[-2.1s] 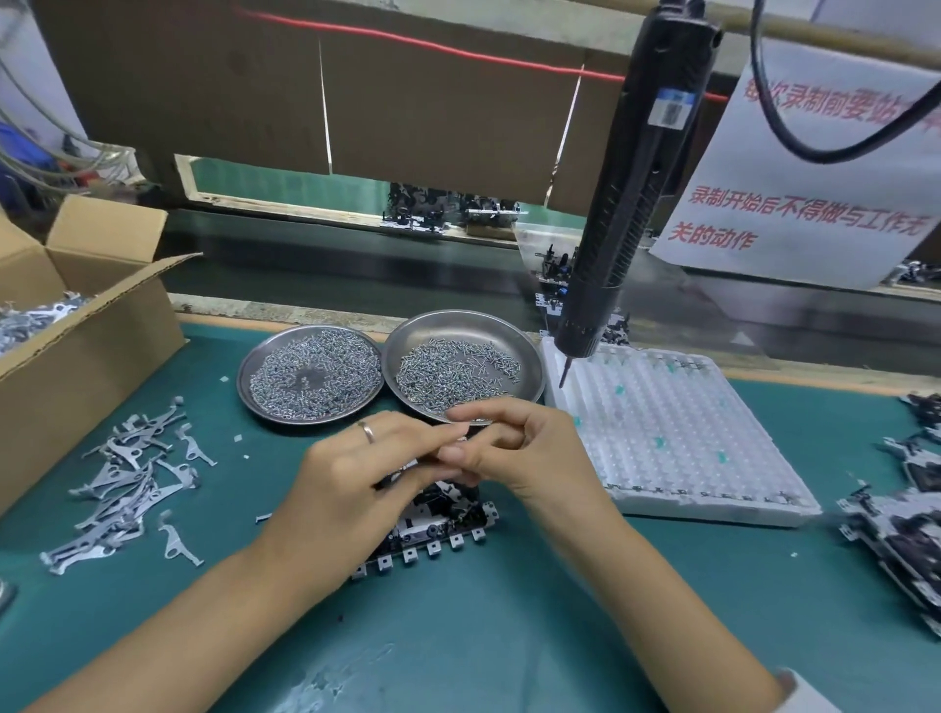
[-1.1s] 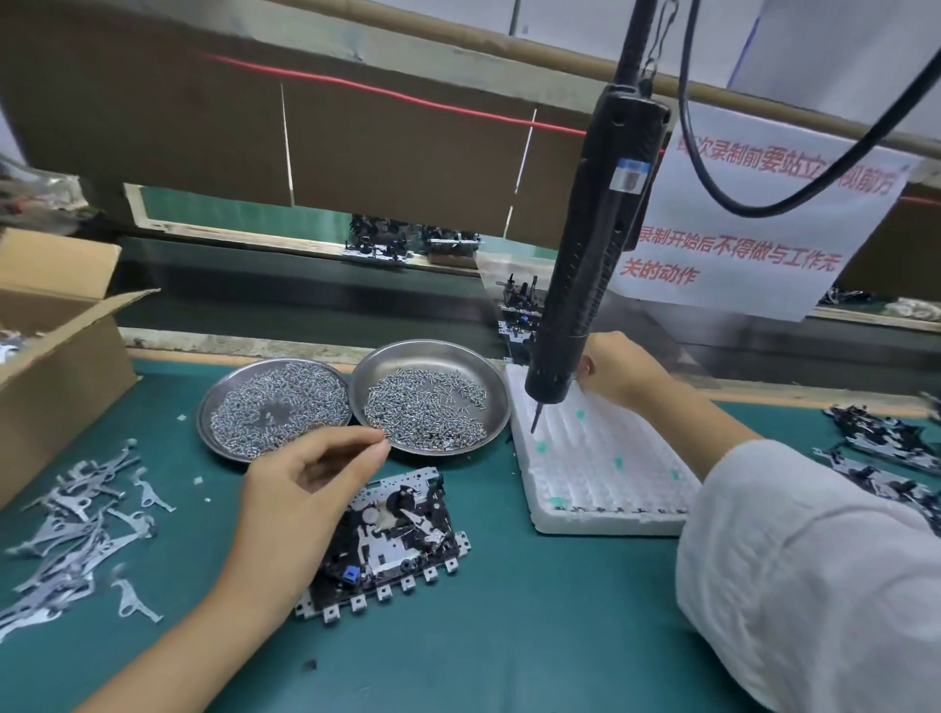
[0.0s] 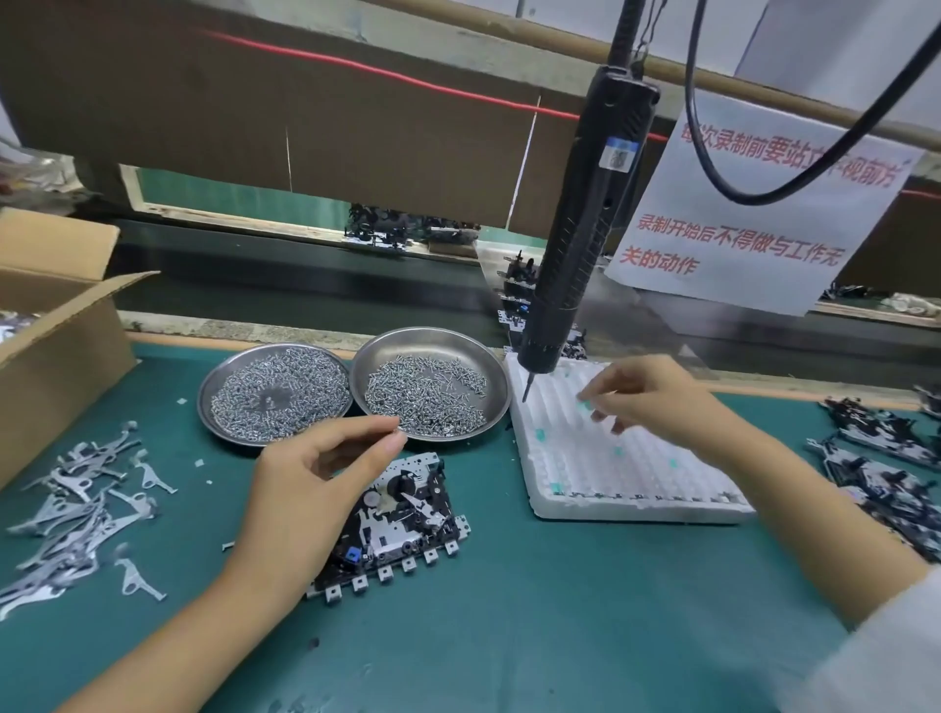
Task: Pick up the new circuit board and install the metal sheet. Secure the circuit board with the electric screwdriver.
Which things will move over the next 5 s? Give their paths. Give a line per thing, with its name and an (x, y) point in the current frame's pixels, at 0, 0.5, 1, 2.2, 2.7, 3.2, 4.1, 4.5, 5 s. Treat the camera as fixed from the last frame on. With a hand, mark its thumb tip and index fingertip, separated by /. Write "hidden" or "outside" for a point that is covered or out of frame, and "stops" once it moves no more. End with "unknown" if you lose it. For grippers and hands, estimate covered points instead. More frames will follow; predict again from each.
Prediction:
black electric screwdriver: (585, 221) (585, 221) (585, 221) (585, 221) (585, 221) (585, 221) (585, 221) (589, 223) (500, 321)
small green and silver component: (582, 398) (427, 447) (420, 454) (413, 497) (388, 545) (383, 549) (394, 543) stops
left hand: (404, 444)/(403, 418) (419, 462)/(426, 432) (415, 467)/(418, 443) (376, 495)/(383, 466) (349, 476)/(370, 470) (349, 494)/(378, 493) (402, 566)/(402, 532) (402, 566)/(404, 535) (401, 566)/(399, 540)
right hand: (592, 400)/(587, 403) (423, 461)/(423, 423) (422, 464)/(421, 435) (423, 510)/(409, 489) (397, 553)/(387, 542) (392, 554)/(382, 546) (438, 489)/(419, 480) (529, 236)/(600, 195) (417, 339)/(438, 335)

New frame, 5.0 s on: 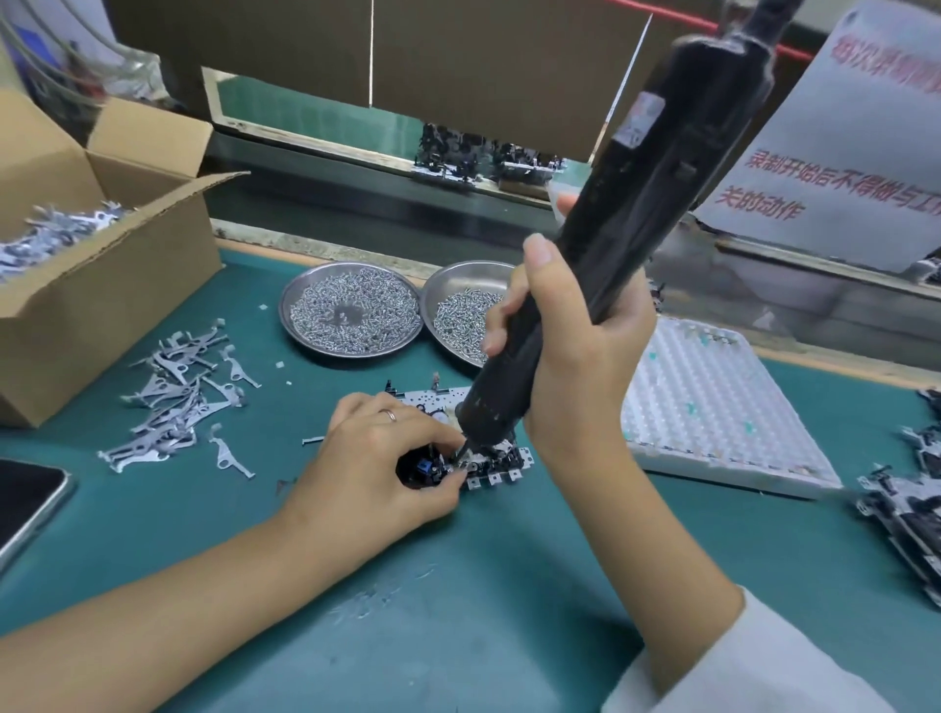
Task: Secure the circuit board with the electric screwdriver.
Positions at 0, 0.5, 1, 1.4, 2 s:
right hand: (523, 242)/(546, 240) (514, 250)/(534, 243) (518, 253)/(538, 244) (505, 257)/(529, 256) (520, 254)/(540, 259)

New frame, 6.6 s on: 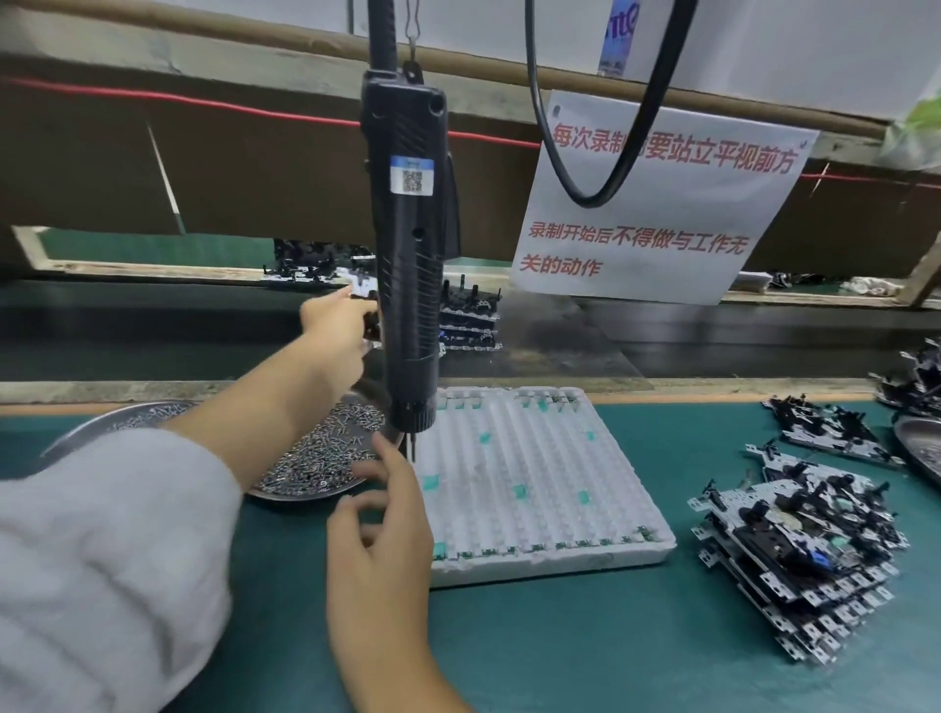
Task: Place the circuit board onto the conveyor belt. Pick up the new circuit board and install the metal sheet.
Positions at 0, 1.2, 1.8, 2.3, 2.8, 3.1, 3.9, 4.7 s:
black and silver circuit board: (794, 529) (202, 605) (227, 595) stops
thin silver metal lever sheet: hidden (55, 646) (203, 597) (239, 587) (236, 595) (236, 596) (238, 605) (231, 612)
left hand: (369, 312)/(362, 300) (42, 652)/(63, 622) (154, 599)/(183, 612) (206, 589)/(217, 576) (207, 602)/(215, 581) (207, 601)/(211, 573) (215, 616)/(218, 583) (219, 627)/(223, 578)
right hand: (338, 496)/(351, 427) (203, 626)/(212, 593) (241, 567)/(214, 540) (255, 577)/(232, 563) (260, 582)/(225, 574) (263, 588)/(229, 578) (257, 611)/(245, 595) (272, 553)/(259, 562)

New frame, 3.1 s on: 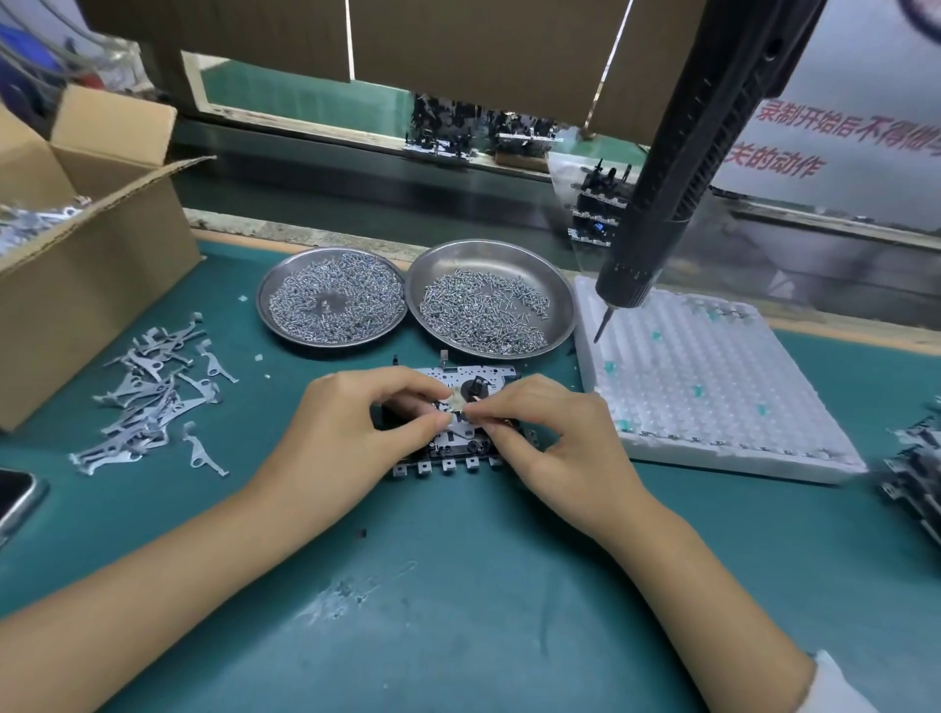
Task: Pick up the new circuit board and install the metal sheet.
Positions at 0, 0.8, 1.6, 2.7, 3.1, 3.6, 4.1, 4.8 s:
left hand: (448, 418)/(457, 396) (458, 431)/(467, 405) (464, 440)/(466, 402) (349, 303)/(353, 301) (348, 294)/(345, 299) (356, 295)/(353, 297) (365, 295)/(363, 287) (346, 286)/(358, 279)
right hand: (487, 420)/(462, 405) (475, 438)/(467, 423) (494, 393)/(485, 398) (517, 373)/(505, 376) (497, 325)/(505, 315) (505, 318)/(502, 328) (511, 304)/(504, 307) (508, 344)/(512, 335)

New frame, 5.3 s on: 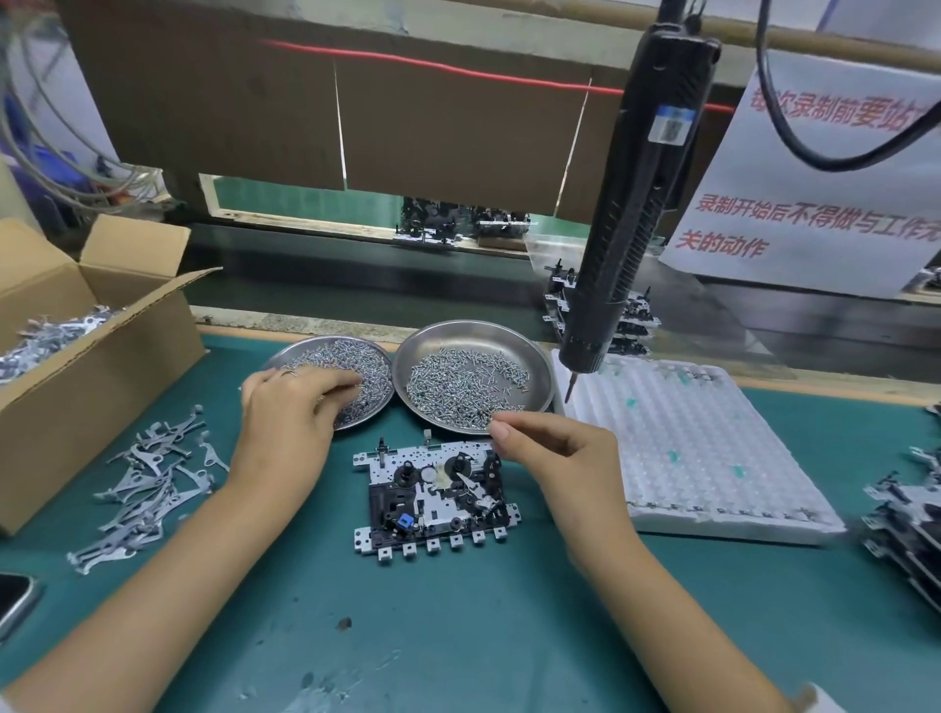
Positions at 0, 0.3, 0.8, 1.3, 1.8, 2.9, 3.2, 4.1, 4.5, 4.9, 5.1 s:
left hand: (350, 391)/(356, 381) (336, 386)/(340, 385) (362, 373)/(367, 377) (353, 361)/(351, 373) (468, 444)/(476, 450) (471, 452)/(478, 443) (464, 451)/(474, 416) (436, 427)/(439, 418) (437, 431)/(443, 418) (443, 438)/(448, 419) (446, 435)/(451, 417)
right hand: (486, 428)/(489, 414) (495, 423)/(498, 412) (492, 427)/(495, 414) (492, 427)/(495, 416) (487, 439)/(476, 423) (472, 447)/(465, 434) (470, 445)/(456, 425) (713, 374)/(688, 353) (715, 363)/(680, 357) (710, 362)/(672, 350) (724, 369)/(709, 375)

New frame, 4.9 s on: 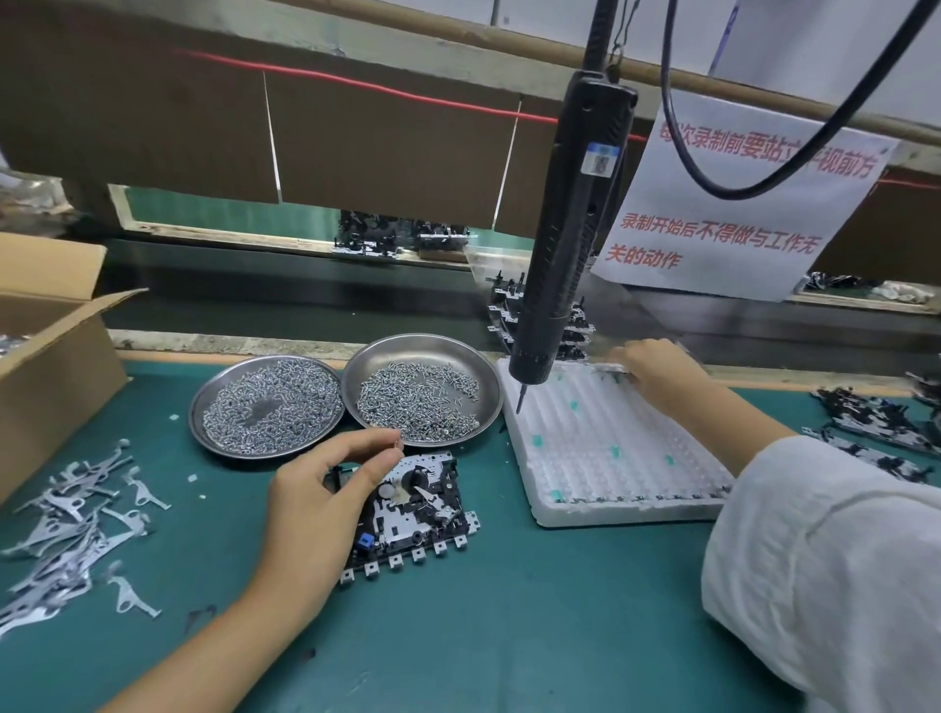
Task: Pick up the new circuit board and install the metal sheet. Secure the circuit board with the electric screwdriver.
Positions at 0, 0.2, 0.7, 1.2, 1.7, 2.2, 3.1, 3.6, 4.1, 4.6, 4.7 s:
black electric screwdriver: (569, 228) (569, 228) (569, 228) (569, 228) (569, 228) (569, 228) (569, 228) (569, 228) (534, 246) (476, 317) (471, 319)
small green and silver component: hidden (635, 369) (430, 452) (426, 459) (421, 467) (393, 502) (398, 540) (402, 533) stops
left hand: (399, 455)/(403, 436) (402, 452)/(406, 433) (423, 464)/(429, 439) (421, 470)/(426, 448) (432, 467)/(417, 412) (393, 499)/(393, 455) (399, 550)/(406, 499) (410, 550)/(414, 515) stops
right hand: (638, 363)/(605, 354) (650, 369)/(638, 376) (447, 459)/(436, 435) (427, 470)/(422, 440) (425, 474)/(415, 447) (410, 518)/(398, 502) (410, 541)/(394, 523) (435, 491)/(418, 473) (486, 253)/(534, 221) (422, 340)/(445, 351) (420, 341)/(443, 355)

